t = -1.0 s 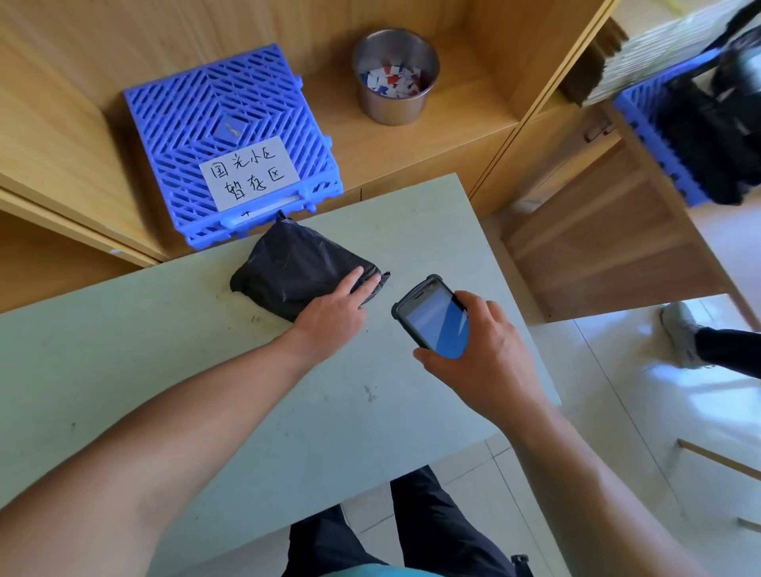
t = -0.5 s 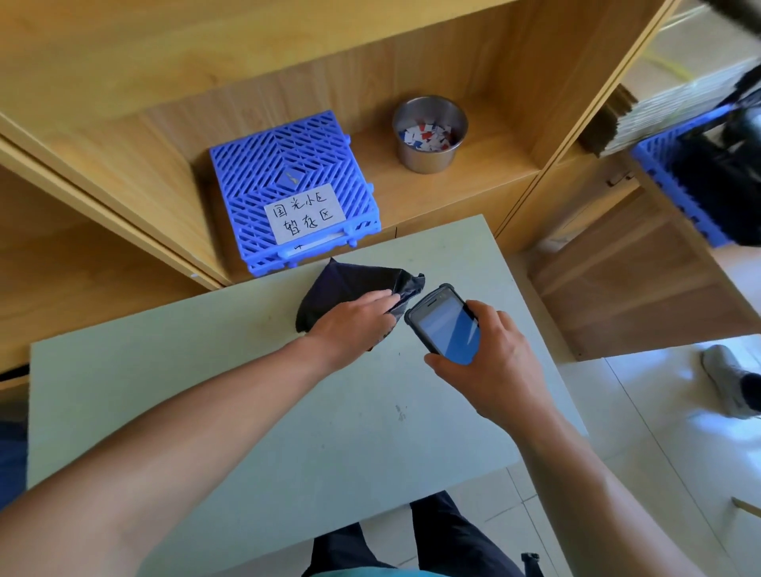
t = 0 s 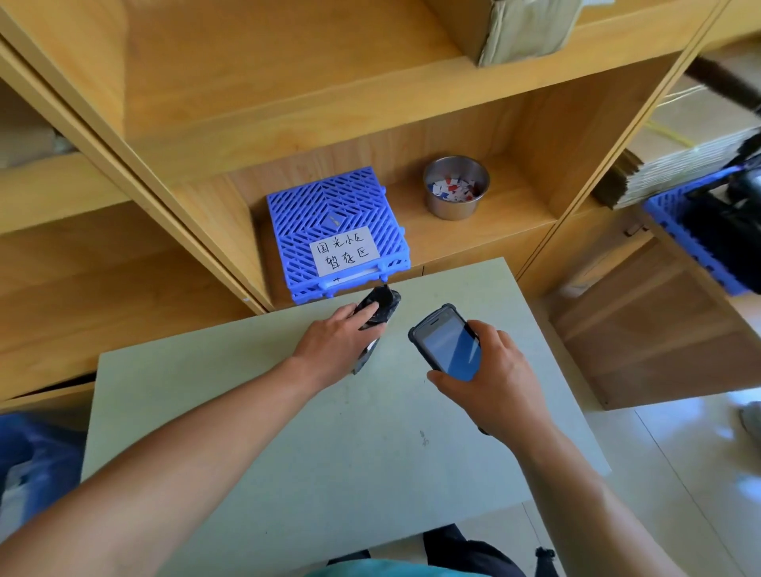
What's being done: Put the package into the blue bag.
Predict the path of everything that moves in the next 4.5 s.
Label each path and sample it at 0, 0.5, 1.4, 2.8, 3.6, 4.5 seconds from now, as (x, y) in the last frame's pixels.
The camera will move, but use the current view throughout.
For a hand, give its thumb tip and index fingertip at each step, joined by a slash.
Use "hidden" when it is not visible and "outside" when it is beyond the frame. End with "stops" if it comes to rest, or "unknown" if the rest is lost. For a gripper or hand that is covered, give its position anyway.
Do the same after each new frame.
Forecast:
black plastic package with white label: (373, 321) (358, 320) (281, 350) outside outside outside
black handheld scanner phone: (448, 344) (429, 358) (371, 392) (160, 546) outside outside
left hand: (353, 339)/(383, 319) (328, 341)/(351, 312) (245, 349)/(261, 309) outside outside outside
right hand: (429, 372)/(468, 322) (415, 386)/(449, 334) (364, 429)/(386, 357) outside/(164, 487) outside outside

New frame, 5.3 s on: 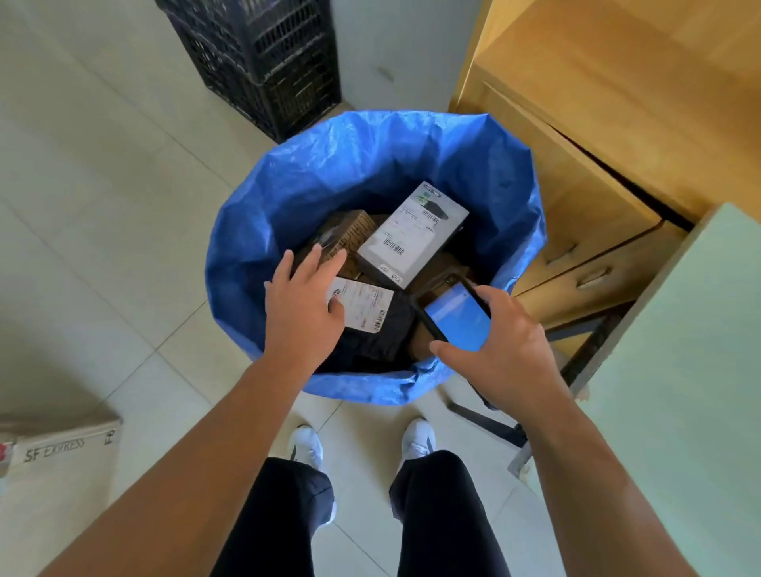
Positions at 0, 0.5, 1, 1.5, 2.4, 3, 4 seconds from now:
black handheld scanner phone: (455, 315) (495, 281) hidden hidden hidden hidden hidden
left hand: (329, 299)/(337, 251) (317, 256)/(338, 179) unknown
right hand: (433, 340)/(475, 284) (460, 316)/(524, 240) unknown

